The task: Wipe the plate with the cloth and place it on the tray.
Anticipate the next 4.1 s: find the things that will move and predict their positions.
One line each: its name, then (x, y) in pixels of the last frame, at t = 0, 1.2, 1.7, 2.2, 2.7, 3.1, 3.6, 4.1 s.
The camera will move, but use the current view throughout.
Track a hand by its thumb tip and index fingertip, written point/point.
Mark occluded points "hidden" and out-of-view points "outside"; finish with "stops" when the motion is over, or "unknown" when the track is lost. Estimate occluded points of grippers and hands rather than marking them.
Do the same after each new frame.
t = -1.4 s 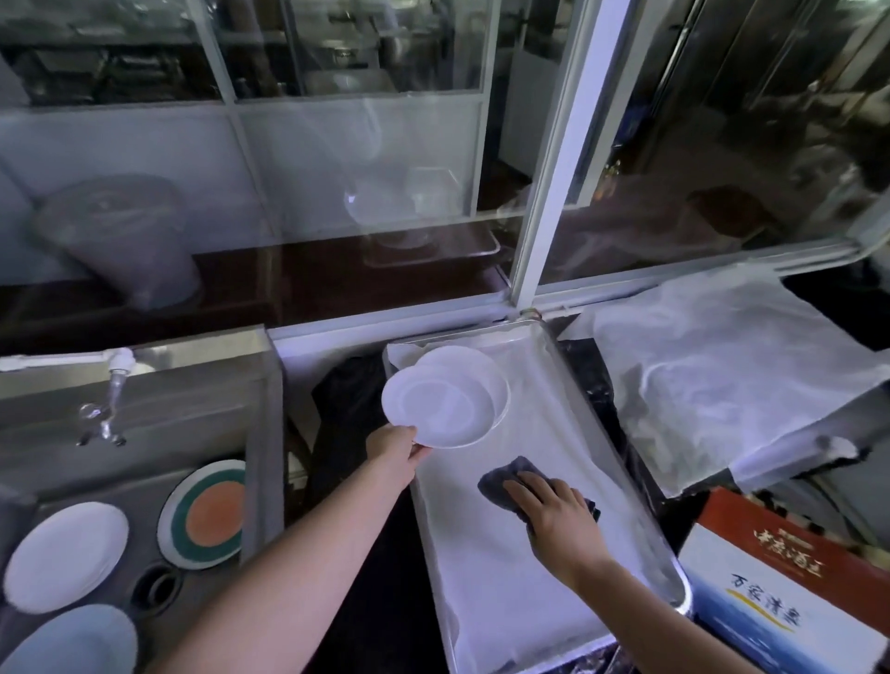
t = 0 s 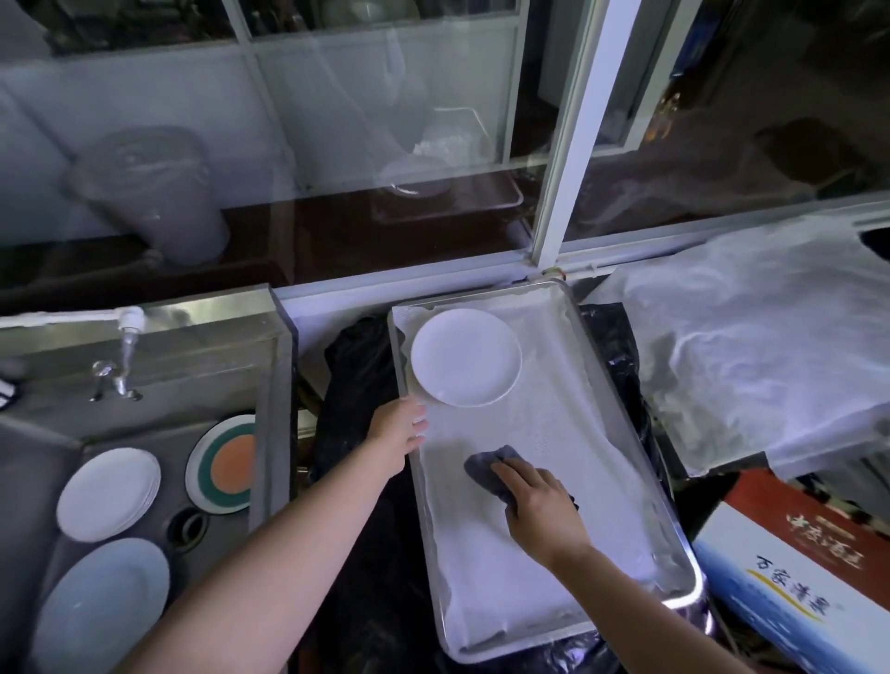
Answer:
dark gray cloth: (503, 475) (71, 646) (80, 578) (124, 551) (144, 556) (151, 559) (159, 582) (153, 598)
small white plate: (107, 492) (107, 492) (107, 492) (107, 492) (107, 492) (120, 494) (100, 492) (77, 534)
left hand: (420, 404)/(426, 399) outside outside (17, 563)/(28, 568) (67, 520)/(74, 518) (81, 518)/(93, 530) (69, 517)/(74, 505) (18, 569)/(36, 542)
right hand: (518, 520)/(495, 476) (80, 663)/(73, 625) (85, 596)/(77, 567) (122, 602)/(123, 563) (134, 604)/(141, 573) (141, 604)/(146, 570) (151, 615)/(153, 577) (152, 627)/(149, 593)

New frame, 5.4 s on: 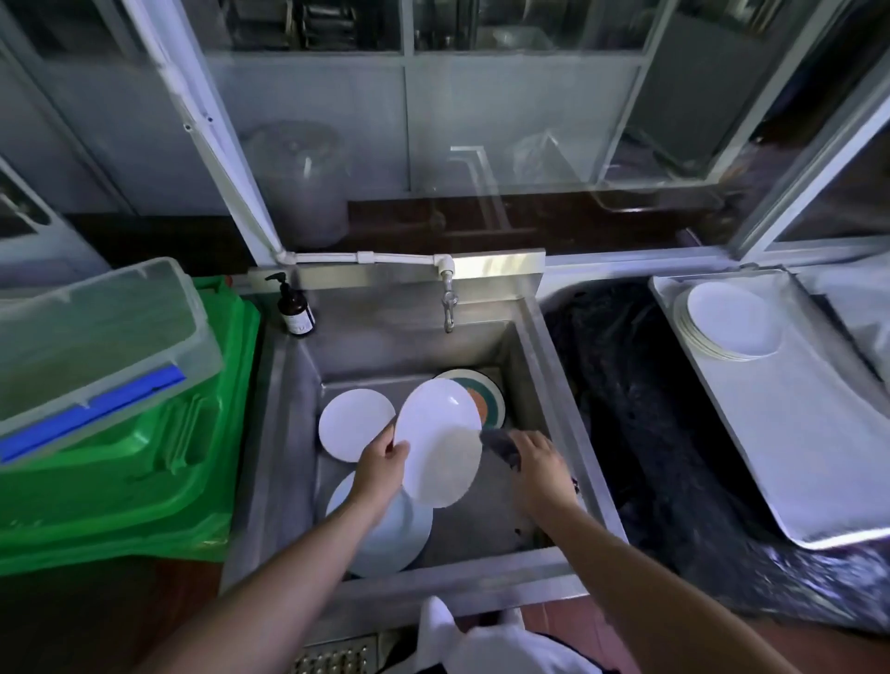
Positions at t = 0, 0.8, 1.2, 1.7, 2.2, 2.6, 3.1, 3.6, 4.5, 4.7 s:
dark gray cloth: (506, 449) (437, 371) (422, 364) (449, 363) (441, 360) (460, 347) (448, 350) (429, 376) (457, 353) (442, 372)
small white plate: (438, 442) (448, 421) (442, 421) (434, 417) (450, 405) (453, 407) (460, 407) (446, 398) (449, 401) (456, 398)
left hand: (403, 446)/(414, 418) (390, 383)/(417, 387) (387, 378)/(409, 380) (380, 376)/(402, 379) (395, 369)/(419, 372) (399, 368)/(427, 370) (403, 370)/(426, 370) (387, 362)/(414, 367) (393, 367)/(416, 368) (406, 368)/(426, 368)
right hand: (517, 459)/(506, 432) (444, 411)/(422, 377) (428, 401)/(408, 367) (454, 393)/(439, 361) (426, 390)/(424, 355) (455, 368)/(453, 336) (432, 373)/(433, 338) (412, 408)/(404, 369) (446, 359)/(446, 326) (420, 391)/(415, 356)

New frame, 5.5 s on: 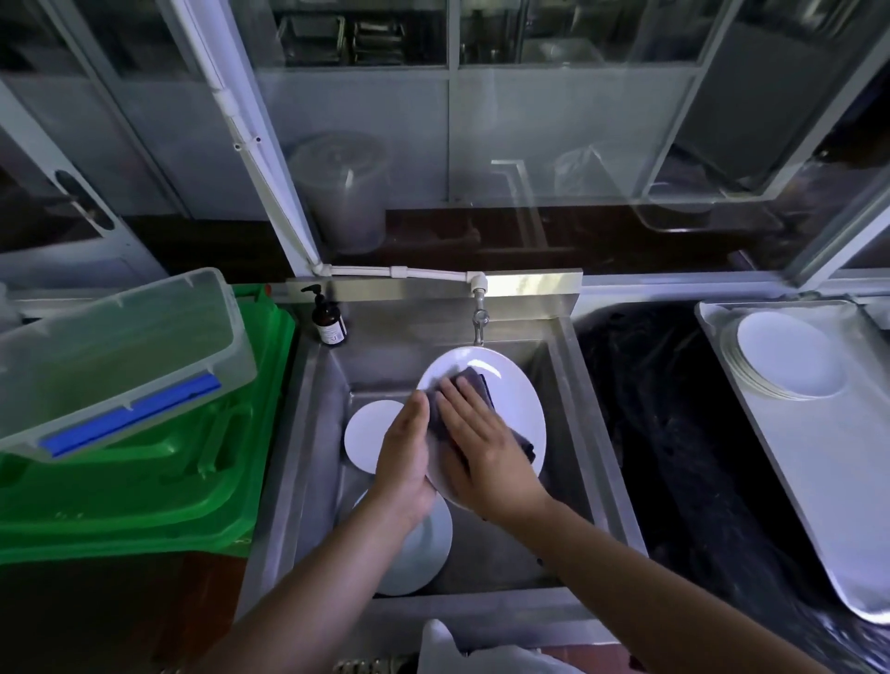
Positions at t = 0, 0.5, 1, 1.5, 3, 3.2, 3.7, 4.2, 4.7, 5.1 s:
dark gray cloth: (467, 404) (474, 403) (501, 387) (456, 428) (463, 374) (450, 433) (465, 419) (492, 411) (511, 388) (480, 439)
small white plate: (478, 427) (477, 421) (474, 397) (462, 390) (483, 433) (465, 408) (459, 412) (464, 416) (457, 413) (447, 417)
left hand: (427, 395)/(455, 392) (422, 384)/(443, 388) (424, 369)/(447, 370) (408, 364)/(434, 375) (420, 380)/(448, 390) (405, 369)/(432, 383) (403, 364)/(422, 377) (406, 377)/(428, 383) (402, 376)/(425, 381) (403, 401)/(415, 401)
right hand: (445, 434)/(439, 393) (465, 423)/(468, 380) (472, 399)/(488, 363) (436, 465)/(432, 423) (449, 399)/(439, 360) (435, 464)/(422, 430) (450, 450)/(443, 412) (486, 437)/(476, 398) (495, 409)/(492, 371) (474, 472)/(464, 438)

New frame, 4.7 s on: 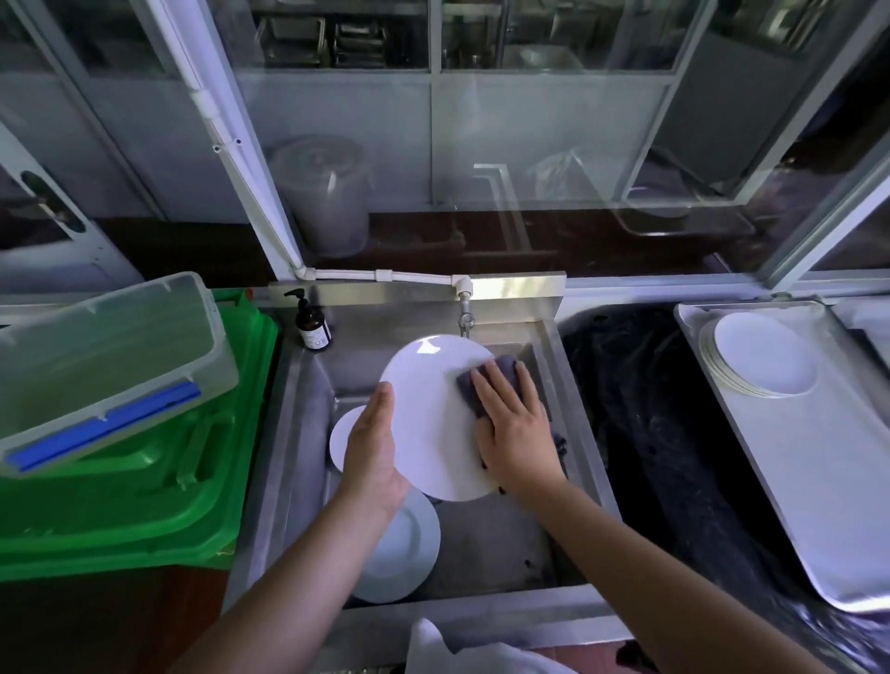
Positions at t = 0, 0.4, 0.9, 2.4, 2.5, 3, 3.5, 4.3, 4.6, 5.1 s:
dark gray cloth: (498, 391) (468, 442) (488, 438) (443, 431) (455, 433) (451, 387) (444, 365) (477, 382) (485, 381) (484, 398)
small white plate: (445, 417) (435, 421) (460, 428) (442, 408) (441, 405) (452, 406) (458, 424) (459, 409) (449, 412) (433, 400)
left hand: (389, 380)/(412, 386) (390, 405)/(402, 406) (419, 438)/(429, 430) (408, 384)/(449, 400) (408, 379)/(443, 395) (416, 386)/(448, 387) (424, 389)/(448, 393) (436, 384)/(460, 385) (414, 389)/(444, 387) (392, 379)/(433, 380)
right hand: (483, 412)/(479, 375) (463, 475)/(453, 442) (493, 442)/(478, 438) (431, 474)/(417, 448) (451, 472)/(435, 447) (437, 403)/(434, 372) (429, 381)/(432, 348) (460, 394)/(470, 361) (490, 378)/(494, 353) (482, 414)/(484, 383)

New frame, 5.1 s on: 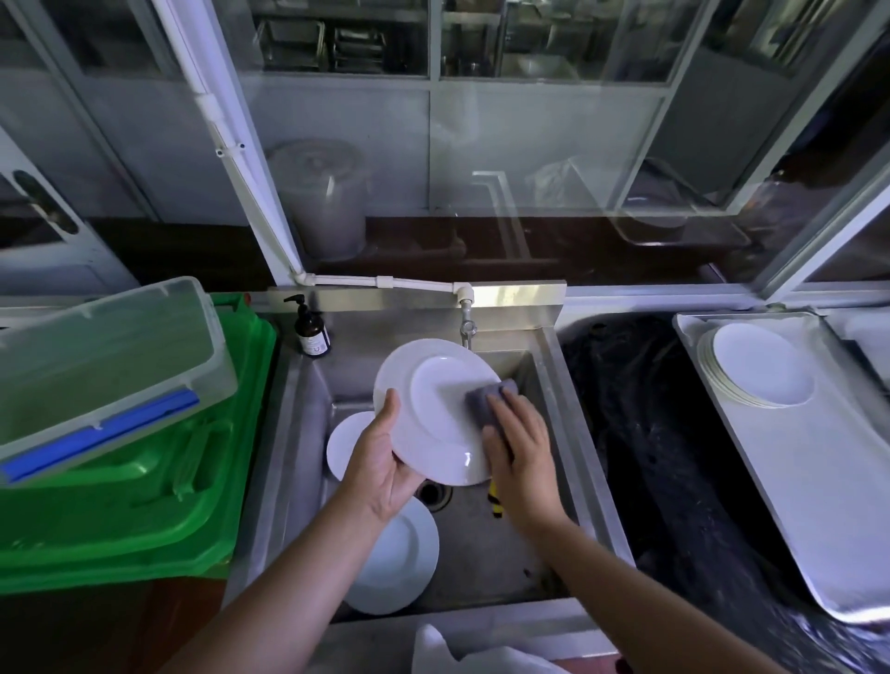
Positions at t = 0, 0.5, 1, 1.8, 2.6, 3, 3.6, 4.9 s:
dark gray cloth: (491, 410) (452, 384) (447, 437) (466, 417) (470, 417) (436, 393) (476, 489) (801, 496)
small white plate: (439, 411) (459, 446) (425, 425) (454, 466) (441, 406) (448, 418) (442, 469) (653, 443)
left hand: (399, 390)/(439, 391) (428, 410)/(454, 412) (384, 400)/(432, 407) (441, 433)/(441, 440) (387, 386)/(404, 381) (390, 393)/(412, 397) (400, 467)/(408, 466) (650, 469)/(621, 434)
right hand: (489, 425)/(490, 394) (446, 402)/(442, 372) (444, 480)/(440, 431) (476, 429)/(457, 397) (463, 441)/(461, 409) (417, 416)/(416, 386) (481, 520)/(466, 490) (811, 548)/(784, 497)

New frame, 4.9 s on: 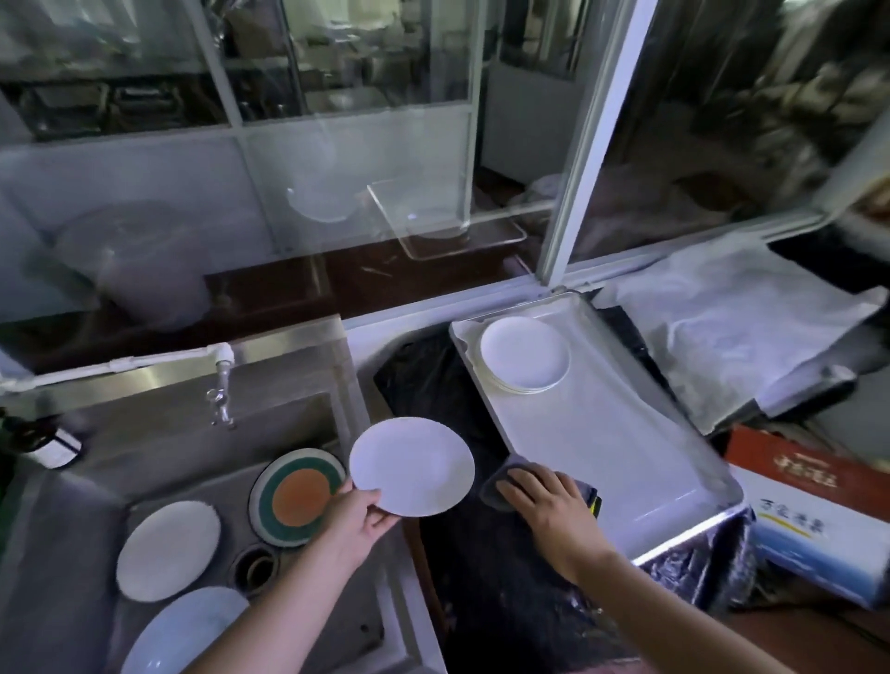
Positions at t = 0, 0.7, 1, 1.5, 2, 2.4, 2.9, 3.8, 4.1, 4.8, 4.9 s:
dark gray cloth: (517, 486) (604, 428) (610, 426) (609, 431) (612, 433) (564, 444) (365, 579) (248, 585) (250, 566) (274, 600) (276, 603)
small white plate: (412, 466) (513, 375) (514, 360) (522, 354) (528, 348) (528, 348) (528, 348) hidden hidden hidden hidden
left hand: (382, 502)/(367, 469) (507, 395)/(488, 372) (515, 378)/(504, 374) (519, 380)/(521, 377) (524, 388)/(527, 389) (491, 436)/(492, 440) (263, 636)/(266, 661) outside (127, 644)/(131, 643) (156, 583)/(149, 582) (150, 580)/(150, 586)
right hand: (529, 536)/(502, 493) (628, 465)/(594, 434) (633, 463)/(601, 429) (628, 463)/(598, 433) (634, 463)/(602, 436) (590, 478)/(555, 448) (388, 585)/(344, 562) (272, 590)/(236, 580) (268, 573)/(243, 559) (275, 624)/(265, 596) (276, 626)/(266, 597)

